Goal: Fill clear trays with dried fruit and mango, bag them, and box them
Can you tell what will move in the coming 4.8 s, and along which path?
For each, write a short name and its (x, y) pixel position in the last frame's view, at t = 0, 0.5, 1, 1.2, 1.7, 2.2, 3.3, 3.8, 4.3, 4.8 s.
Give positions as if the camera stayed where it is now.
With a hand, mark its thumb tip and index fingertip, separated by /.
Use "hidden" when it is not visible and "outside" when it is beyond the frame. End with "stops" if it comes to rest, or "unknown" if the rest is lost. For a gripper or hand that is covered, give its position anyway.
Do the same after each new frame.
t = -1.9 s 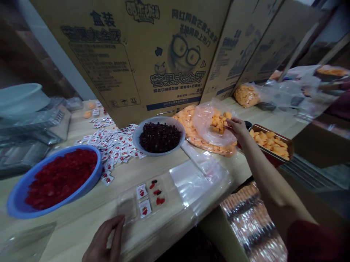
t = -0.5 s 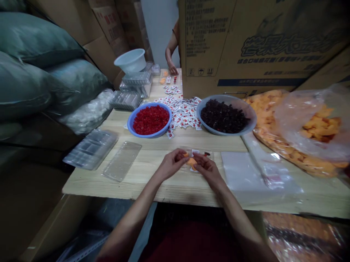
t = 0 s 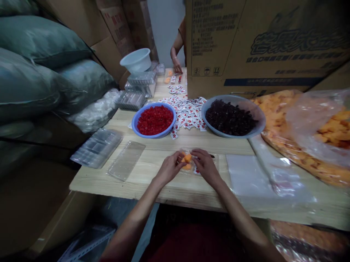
clear compartment tray: (199, 163) (199, 163) (199, 163) (199, 163) (199, 163) (199, 163) (199, 163) (195, 165) (198, 181) (190, 176)
orange mango pieces: (188, 162) (184, 161) (183, 164) (183, 164) (183, 164) (183, 164) (183, 164) (182, 162) (183, 180) (179, 181)
clear flat lid: (126, 161) (126, 161) (126, 161) (126, 159) (125, 159) (137, 161) (196, 169) (194, 164) (198, 181) (192, 175)
left hand: (186, 162)/(185, 158) (183, 161)/(185, 157) (146, 153)/(144, 149) (138, 160)/(135, 162) (136, 160)/(137, 162) (128, 169)/(132, 168) (181, 167)/(177, 153) (177, 155)/(177, 150) (180, 174)/(176, 168) (184, 180)/(183, 174)
right hand: (193, 158)/(189, 154) (187, 161)/(186, 156) (201, 158)/(198, 152) (197, 159)/(194, 152) (195, 166)/(193, 158) (173, 178)/(172, 164) (217, 169)/(222, 160) (211, 162)/(212, 154) (215, 174)/(220, 161) (227, 180)/(229, 174)

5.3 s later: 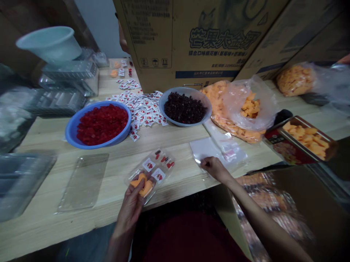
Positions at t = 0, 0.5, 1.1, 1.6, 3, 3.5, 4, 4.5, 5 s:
clear compartment tray: (152, 174) (155, 174) (156, 173) (159, 172) (189, 178) (195, 182) (192, 175) (195, 179) (197, 174)
orange mango pieces: (142, 185) (146, 186) (147, 184) (149, 184) (178, 187) (183, 191) (183, 187) (185, 190) (187, 183)
clear flat lid: (152, 173) (155, 174) (156, 173) (159, 172) (190, 179) (196, 182) (193, 176) (196, 180) (198, 175)
left hand: (145, 181)/(143, 174) (148, 183)/(147, 175) (150, 181)/(149, 173) (152, 181)/(151, 173) (185, 185)/(179, 176) (187, 189)/(182, 178) (188, 184)/(182, 174) (190, 186)/(185, 176) (192, 181)/(187, 172)
right hand: (203, 165)/(203, 168) (209, 165)/(208, 166) (205, 163)/(209, 166) (210, 162)/(208, 165) (207, 165)/(206, 167) (209, 163)/(207, 164) (209, 164)/(208, 164) (204, 160)/(203, 163) (207, 159)/(206, 162)

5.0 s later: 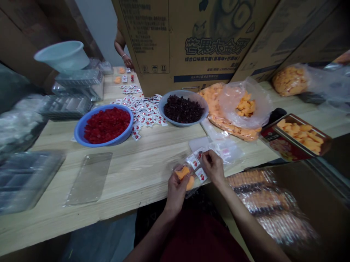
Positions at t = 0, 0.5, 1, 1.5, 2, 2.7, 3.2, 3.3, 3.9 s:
clear compartment tray: (195, 170) (198, 175) (188, 168) (199, 175) (200, 169) (206, 165) (204, 163) (205, 163) (226, 179)
orange mango pieces: (185, 177) (186, 181) (179, 179) (190, 182) (191, 177) (197, 176) (194, 170) (194, 170) hidden
clear flat lid: (195, 169) (198, 174) (188, 167) (199, 174) (200, 168) (207, 164) (204, 162) (205, 162) (226, 178)
clear plastic sleeve bag: (202, 154) (203, 159) (199, 156) (203, 159) (204, 157) (207, 159) (205, 159) (205, 159) (225, 176)
left hand: (189, 174)/(185, 167) (191, 179)/(188, 171) (183, 177)/(179, 169) (196, 183)/(194, 176) (195, 172)/(193, 169) (198, 181)/(200, 177) (187, 175)/(178, 169) (187, 173)/(176, 165) (224, 198)/(218, 193)
right hand: (204, 155)/(203, 158) (211, 150)/(209, 152) (206, 153)/(205, 155) (208, 151)/(207, 153) (208, 166)/(207, 163) (207, 175)/(206, 180) (195, 187)/(194, 190) (194, 187)/(192, 189) (239, 205)/(229, 184)

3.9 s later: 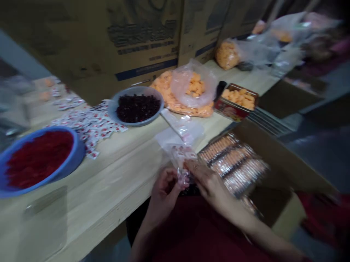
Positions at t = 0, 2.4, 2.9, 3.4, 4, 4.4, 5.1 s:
clear compartment tray: hidden outside outside outside (115, 192) (132, 181) (129, 176)
left hand: (182, 180)/(178, 177) outside outside outside (93, 205)/(99, 205) (31, 184)/(37, 180) (48, 157)/(48, 160)

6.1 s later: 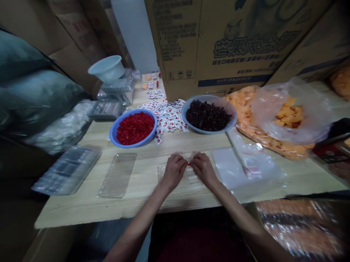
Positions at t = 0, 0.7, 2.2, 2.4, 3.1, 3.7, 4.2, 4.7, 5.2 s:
red dried fruit pieces: hidden hidden hidden hidden (168, 153) (193, 178) stops
small white and red sachets: hidden hidden hidden hidden hidden hidden hidden (161, 145) (180, 166)
left hand: (185, 161)/(187, 162) (141, 139)/(140, 138) (142, 139)/(143, 137) (142, 140)/(142, 137) (166, 154)/(168, 152) (191, 184)/(197, 181) (163, 143)/(163, 137) (162, 147)/(164, 143) (180, 168)/(181, 165)
right hand: (193, 164)/(191, 166) (215, 128)/(213, 124) (201, 172)/(196, 171) (204, 175)/(199, 174) (201, 168)/(197, 167) (196, 180)/(192, 180) (195, 180)/(190, 179) (202, 175)/(197, 175) (194, 177)/(190, 176)

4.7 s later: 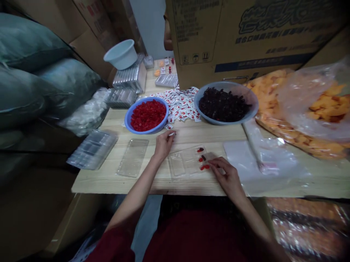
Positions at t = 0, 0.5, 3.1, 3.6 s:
small white and red sachets: (172, 134) (190, 155) (187, 158) (187, 158)
left hand: (172, 135)/(175, 132) (190, 157)/(190, 154) unknown
right hand: (212, 165)/(207, 164) (202, 167)/(199, 165) (339, 100)/(340, 102) unknown

